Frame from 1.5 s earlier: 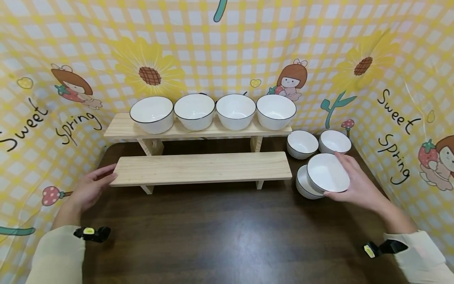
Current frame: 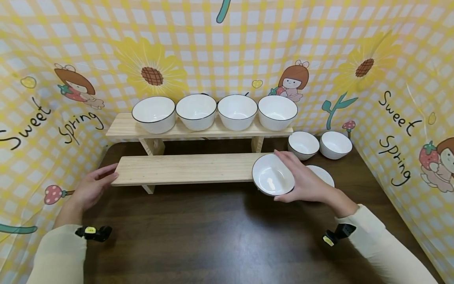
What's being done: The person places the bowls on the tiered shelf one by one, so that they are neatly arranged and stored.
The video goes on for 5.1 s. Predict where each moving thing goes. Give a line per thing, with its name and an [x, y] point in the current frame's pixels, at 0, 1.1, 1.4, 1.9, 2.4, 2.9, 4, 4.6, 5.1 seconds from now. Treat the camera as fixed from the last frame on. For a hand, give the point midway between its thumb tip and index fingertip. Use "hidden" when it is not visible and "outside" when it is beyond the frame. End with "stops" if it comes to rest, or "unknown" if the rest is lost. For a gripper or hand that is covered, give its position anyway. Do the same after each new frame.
white bowl with dark rim: [273, 175] [225, 175] [216, 175] [198, 175] [182, 179] [168, 177] [144, 169] [141, 166] [141, 163]
right hand: [266, 173] [220, 172] [211, 172] [195, 171] [178, 175] [165, 173] [143, 165] [140, 163] [139, 161]

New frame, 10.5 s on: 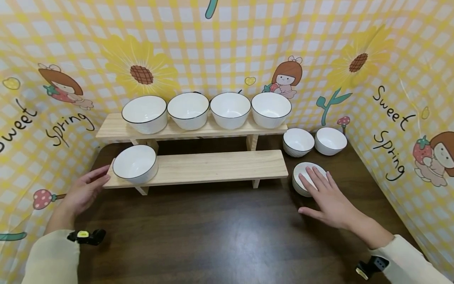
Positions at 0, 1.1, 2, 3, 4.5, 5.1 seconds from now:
right hand: [290, 191] [306, 180] [301, 177] [301, 178] [306, 176] [300, 174]

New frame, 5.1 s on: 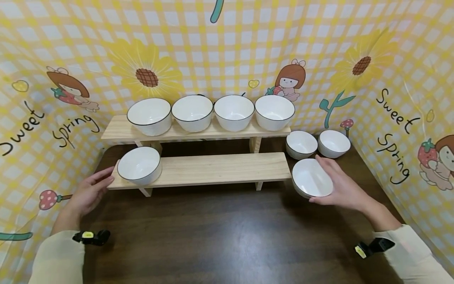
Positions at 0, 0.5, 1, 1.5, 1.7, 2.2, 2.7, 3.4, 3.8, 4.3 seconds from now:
white bowl with dark rim: [312, 178] [304, 177] [291, 175] [278, 172] [273, 172] [262, 171] [251, 171] [224, 169] [211, 168] [198, 168]
right hand: [303, 177] [296, 175] [283, 172] [270, 170] [265, 170] [256, 170] [244, 169] [218, 166] [206, 166] [194, 165]

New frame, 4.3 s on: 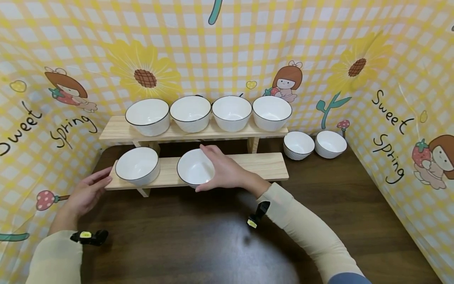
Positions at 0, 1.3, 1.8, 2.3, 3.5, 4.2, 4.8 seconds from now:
white bowl with dark rim: [196, 168] [181, 166] stops
right hand: [192, 165] [176, 162] [174, 161] [172, 161] [180, 165] [207, 174] [237, 177]

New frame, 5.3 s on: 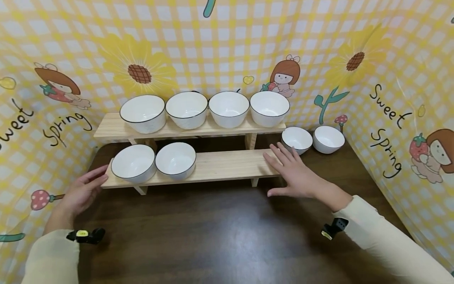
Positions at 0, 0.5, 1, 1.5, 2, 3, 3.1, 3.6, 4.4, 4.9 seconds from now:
right hand: [257, 173] [281, 171] [300, 161] [315, 150] [323, 142] [323, 132] [322, 133] [319, 134] [320, 138] [320, 140]

